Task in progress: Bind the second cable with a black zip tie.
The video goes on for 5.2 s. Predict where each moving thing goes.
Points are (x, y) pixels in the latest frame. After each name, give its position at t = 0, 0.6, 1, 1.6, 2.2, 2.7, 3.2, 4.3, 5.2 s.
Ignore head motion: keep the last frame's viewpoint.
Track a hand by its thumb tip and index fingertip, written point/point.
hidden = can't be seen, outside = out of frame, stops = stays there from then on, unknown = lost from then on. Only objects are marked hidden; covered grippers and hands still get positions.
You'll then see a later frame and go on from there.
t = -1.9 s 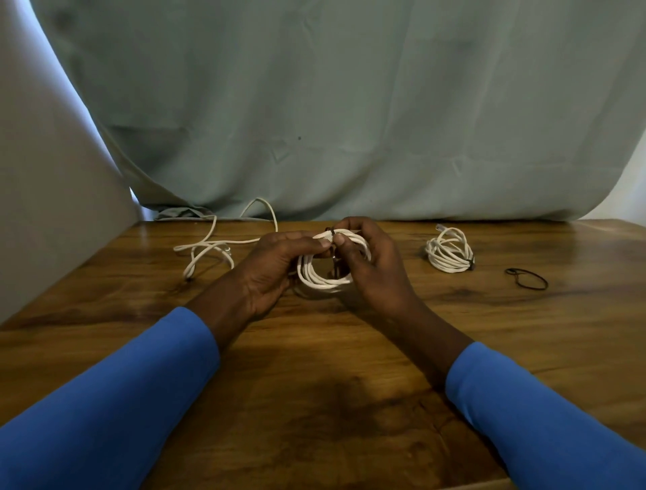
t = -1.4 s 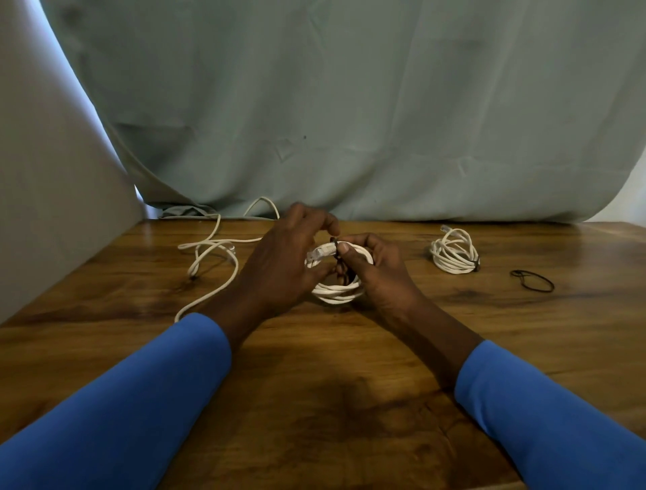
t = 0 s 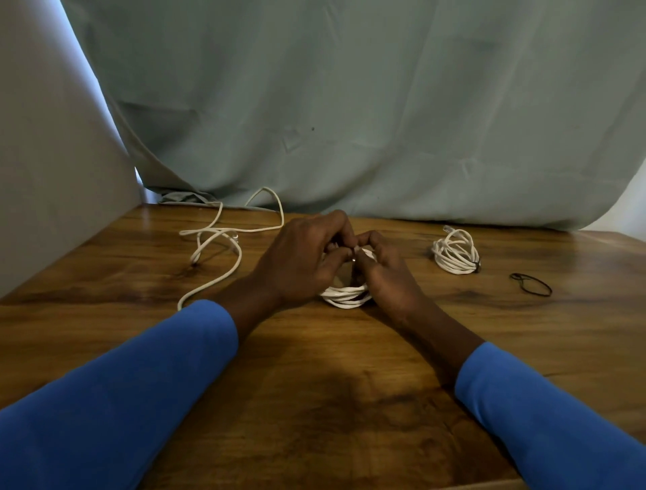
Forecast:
coiled white cable: (347, 281) (320, 286) (311, 288) (318, 277) (352, 269) (353, 263) (345, 259) (330, 273) (321, 275)
black zip tie: (352, 254) (323, 239) (311, 235) (326, 247) (354, 245) (355, 242) (345, 239) (329, 245) (333, 246)
left hand: (347, 250)/(349, 246) (320, 228)/(314, 224) (317, 243)/(308, 238) (326, 243)/(330, 253) (346, 264)/(345, 258) (355, 264)/(350, 283) (329, 238)/(340, 256) (330, 214)/(309, 235) (326, 248)/(328, 256)
right hand: (352, 246)/(345, 250) (331, 254)/(325, 268) (318, 267)/(313, 256) (329, 257)/(319, 239) (349, 250)/(344, 254) (353, 249)/(350, 243) (347, 247)/(336, 232) (330, 253)/(323, 233) (328, 250)/(324, 241)

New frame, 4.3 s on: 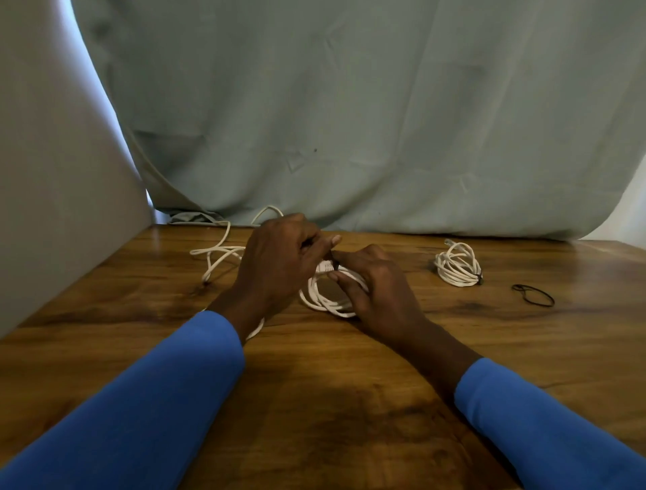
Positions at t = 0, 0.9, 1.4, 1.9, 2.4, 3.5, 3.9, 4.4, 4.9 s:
coiled white cable: (335, 289) (327, 291) (355, 282) (357, 290) (357, 280) (356, 281) (345, 270) (339, 278) (345, 275)
black zip tie: (334, 262) (338, 263) (359, 259) (359, 260) (359, 261) (367, 265) (362, 261) (349, 264) (354, 263)
left hand: (334, 232)/(315, 253) (331, 264)/(333, 272) (359, 269)/(352, 268) (360, 278)/(345, 280) (358, 275)/(359, 261) (372, 268)/(371, 268) (363, 274)/(357, 273) (362, 274)/(360, 256) (356, 262)/(344, 265)
right hand: (335, 270)/(328, 250) (334, 267)/(330, 258) (354, 259)/(356, 257) (345, 264)/(352, 268) (357, 257)/(363, 266) (365, 257)/(358, 270) (363, 253)/(353, 263) (352, 253)/(347, 264) (352, 262)/(346, 265)

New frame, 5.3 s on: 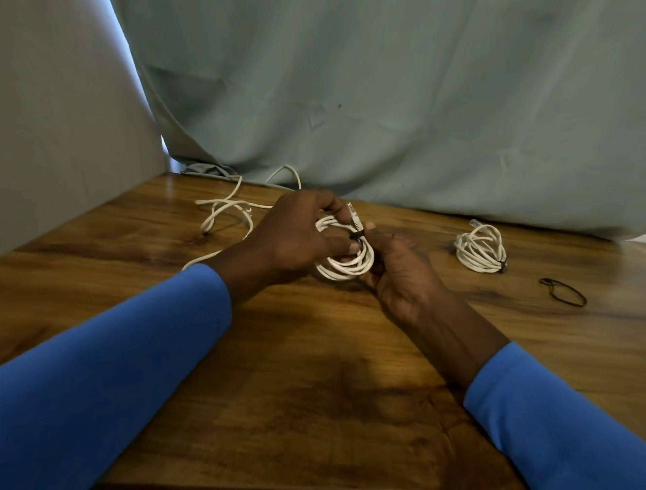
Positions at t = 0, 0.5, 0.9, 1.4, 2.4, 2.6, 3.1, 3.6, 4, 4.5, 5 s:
coiled white cable: (344, 248) (341, 252) (336, 258) (344, 255) (349, 248) (350, 244) (347, 250) (351, 265) (345, 274) stops
black zip tie: (357, 234) (354, 238) (350, 241) (354, 241) (358, 231) (357, 229) (357, 233) (352, 243) (345, 256) (347, 261) (348, 252)
left hand: (359, 247)/(346, 223) (352, 251)/(341, 228) (354, 253)/(333, 230) (352, 258)/(342, 228) (350, 218)/(348, 219) (348, 220)/(349, 210) (344, 226)/(345, 202) (345, 236)/(353, 228) (322, 256)/(332, 250) (324, 267)/(339, 250) (334, 239)/(329, 235)
right hand: (358, 228)/(351, 233) (360, 227)/(348, 243) (357, 228)/(352, 245) (361, 231)/(352, 247) (360, 236)/(352, 240) (361, 236)/(355, 235) (356, 240)/(353, 240) (356, 249)/(351, 250) (343, 259)/(342, 261) (344, 255)/(344, 263) (345, 247)/(347, 258)

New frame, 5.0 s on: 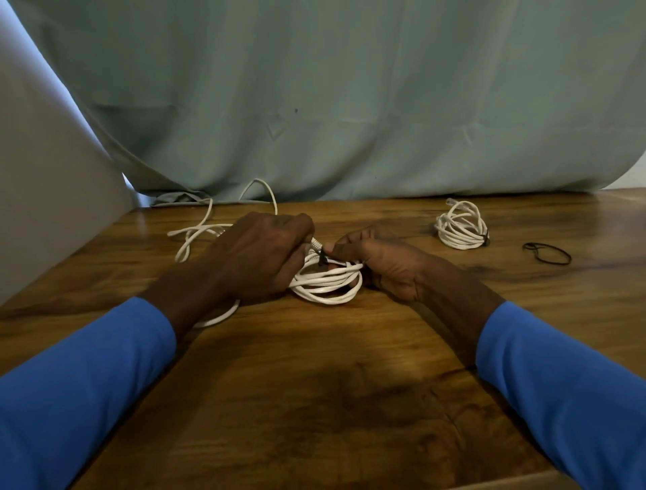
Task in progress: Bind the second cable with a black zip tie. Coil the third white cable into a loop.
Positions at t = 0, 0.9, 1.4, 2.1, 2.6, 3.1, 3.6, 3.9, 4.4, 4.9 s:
coiled white cable: (326, 277) (361, 253) (602, 277) (572, 260) stops
black zip tie: (323, 258) (369, 240) (603, 284) (592, 287) stops
long white cable: (206, 229) (206, 229) (206, 229) (206, 229) (206, 229) (212, 217) (208, 223) (205, 220) (253, 221) (284, 225)
left hand: (310, 246)/(305, 243) (356, 242)/(352, 205) (406, 304)/(403, 296) (322, 241)/(311, 223) (202, 239)/(185, 232) (182, 184)/(196, 194) (215, 177)/(216, 196) (179, 140)/(229, 206) (260, 219)/(264, 206) (259, 206)/(275, 205)
right hand: (324, 251)/(327, 262) (372, 244)/(375, 234) (590, 298)/(603, 279) (427, 304)/(421, 297) (217, 271)/(232, 253) (249, 262)/(250, 238) (230, 192)/(234, 224) (219, 174)/(231, 192) (373, 124)/(354, 104) (329, 197)/(308, 179)

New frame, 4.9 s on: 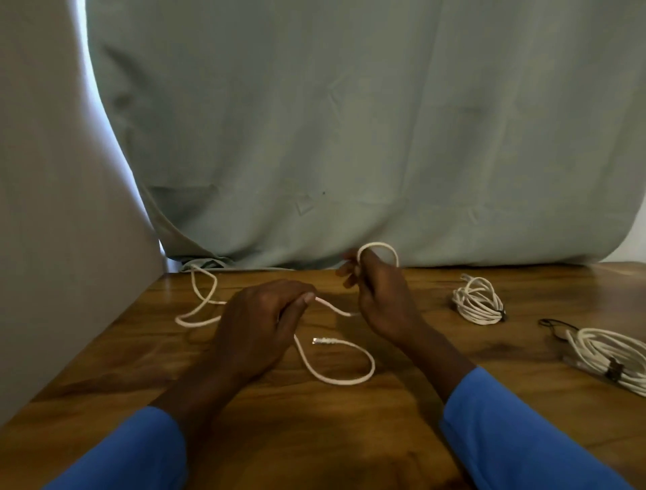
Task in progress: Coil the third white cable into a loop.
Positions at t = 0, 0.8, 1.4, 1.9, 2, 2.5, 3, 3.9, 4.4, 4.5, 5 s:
long white cable: (325, 305) (268, 287) (338, 281) (327, 285) (327, 289) (294, 307) (343, 288) (363, 278) (367, 275) (362, 278) (328, 328)
left hand: (309, 290)/(320, 288) (264, 270)/(249, 298) (287, 307)/(304, 279) (315, 324)/(302, 327) (308, 323)/(302, 320) (300, 301)/(279, 313) (291, 295)/(302, 280) (326, 320)/(318, 318) (338, 347)/(337, 345) (333, 339)/(335, 334) (335, 316)/(326, 273)
right hand: (363, 277)/(344, 261) (303, 276)/(320, 302) (368, 251)/(380, 274) (308, 281)/(317, 308) (307, 289)/(313, 313) (304, 284)/(327, 329) (367, 259)/(381, 293) (396, 249)/(398, 268) (349, 262)/(342, 285) (333, 277)/(330, 298) (321, 277)/(330, 317)

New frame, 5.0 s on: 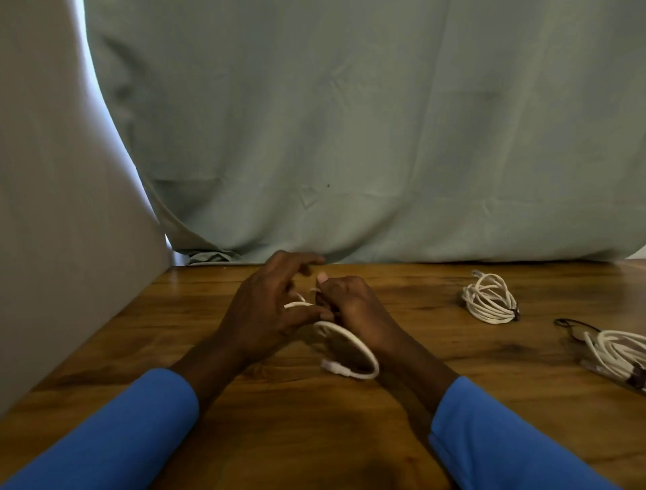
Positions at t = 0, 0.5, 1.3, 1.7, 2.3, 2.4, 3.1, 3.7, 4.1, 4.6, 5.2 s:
long white cable: (325, 323) (315, 314) (334, 302) (335, 299) (334, 306) (329, 306) (431, 273) (354, 277) (325, 290) (353, 288) (328, 299)
left hand: (334, 311)/(325, 267) (326, 266)/(310, 291) (329, 282)/(334, 300) (337, 289)/(318, 303) (261, 245)/(283, 262) (264, 251)/(272, 281) (332, 350)/(345, 355) (370, 317)/(377, 317) (318, 282)/(325, 274) (330, 332)/(307, 341) (313, 277)/(313, 301)
right hand: (320, 270)/(327, 312) (328, 261)/(324, 295) (357, 259)/(361, 291) (363, 255)/(348, 290) (346, 261)/(355, 288) (338, 260)/(349, 293) (476, 248)/(438, 257) (373, 247)/(360, 264) (337, 259)/(317, 293) (380, 266)/(365, 278) (342, 259)/(328, 296)

